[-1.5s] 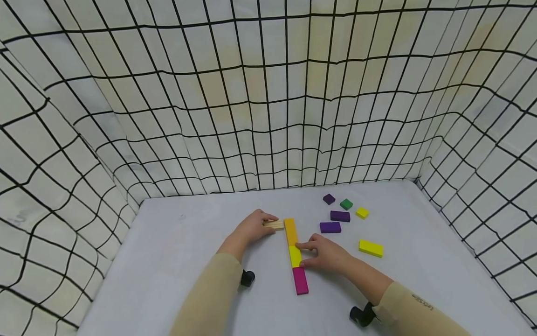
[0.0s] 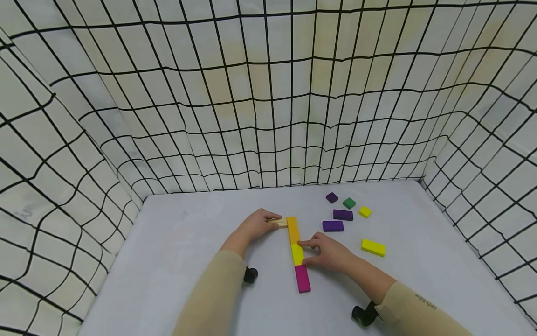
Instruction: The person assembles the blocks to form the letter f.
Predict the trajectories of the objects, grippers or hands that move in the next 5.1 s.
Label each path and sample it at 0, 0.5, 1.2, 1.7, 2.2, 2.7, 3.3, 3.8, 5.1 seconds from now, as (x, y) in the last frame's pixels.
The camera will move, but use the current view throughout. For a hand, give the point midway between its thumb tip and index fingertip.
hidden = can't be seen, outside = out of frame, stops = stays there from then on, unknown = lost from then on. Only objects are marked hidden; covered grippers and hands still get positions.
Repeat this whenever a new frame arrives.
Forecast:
long yellow block: (373, 247) (373, 247) (373, 247) (373, 247) (373, 247) (373, 245) (369, 241) (358, 230) (311, 219)
right hand: (289, 253) (289, 250) (318, 240) (349, 240) (358, 245) (356, 247) (354, 241) (344, 231) (297, 219)

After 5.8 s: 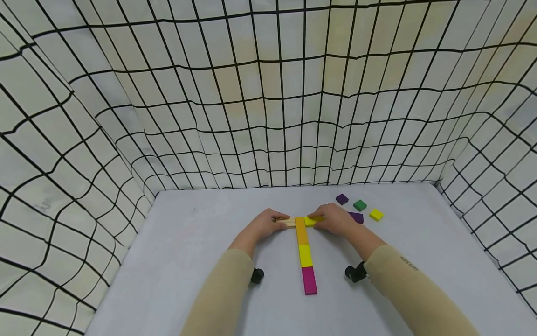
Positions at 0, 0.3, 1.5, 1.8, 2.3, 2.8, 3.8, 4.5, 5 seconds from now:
violet rectangular block: (342, 228) (342, 228) (342, 228) (341, 227) (342, 228) (342, 233) (343, 236) (336, 219) (316, 206)
right hand: (300, 221) (298, 221) (332, 224) (328, 226) (329, 228) (326, 230) (326, 228) (322, 211) (305, 199)

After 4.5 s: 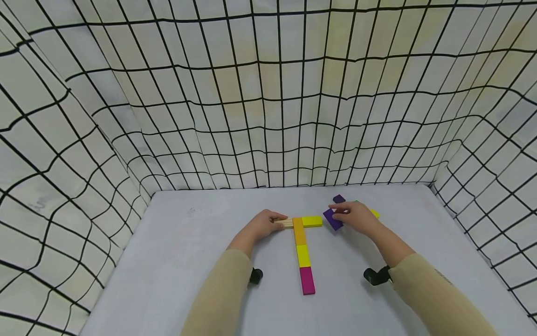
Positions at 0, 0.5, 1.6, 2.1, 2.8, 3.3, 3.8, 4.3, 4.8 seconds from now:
violet rectangular block: (333, 219) (314, 206) (296, 208) stops
right hand: (320, 211) (303, 199) (287, 203) (288, 206) (285, 209) (285, 210) (287, 207) (301, 206) (327, 209)

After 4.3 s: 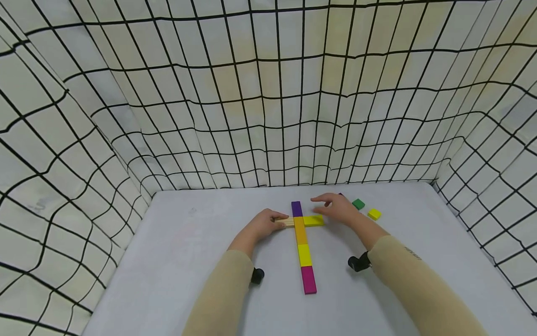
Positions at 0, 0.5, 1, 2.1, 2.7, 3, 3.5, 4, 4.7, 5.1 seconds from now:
dark purple rectangular block: (352, 216) (352, 216) (350, 216) (348, 220) (349, 221) (347, 214) (330, 201) (315, 198) (313, 203) (313, 204)
right hand: (302, 205) (328, 208) (337, 211) (333, 215) (334, 213) (334, 206) (319, 194) (304, 191) (303, 196) (303, 200)

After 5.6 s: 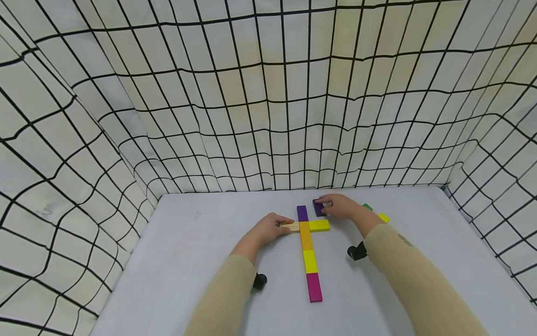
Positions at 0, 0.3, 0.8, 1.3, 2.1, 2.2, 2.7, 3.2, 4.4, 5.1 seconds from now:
dark purple rectangular block: (320, 207) (318, 203) (315, 201) (311, 199) (305, 198) stops
right hand: (308, 205) (306, 202) (305, 199) (301, 196) (296, 197) (295, 197) (295, 198) (294, 198) (324, 194) (335, 201)

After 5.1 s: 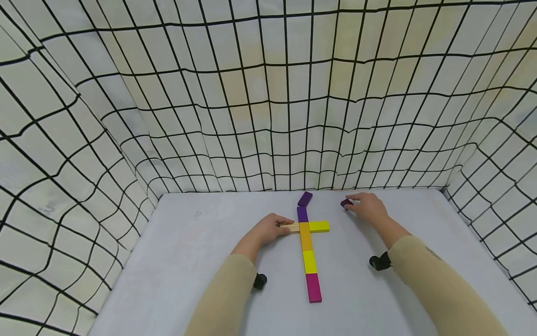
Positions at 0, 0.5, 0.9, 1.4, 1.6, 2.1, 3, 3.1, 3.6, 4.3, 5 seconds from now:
small dark purple square block: (347, 203) (347, 203) (343, 200) (326, 199) (323, 199) (323, 198) (319, 194) stops
right hand: (335, 202) (334, 204) (331, 201) (314, 199) (312, 199) (315, 197) (312, 192) (313, 192) (310, 192) (309, 191) (319, 191)

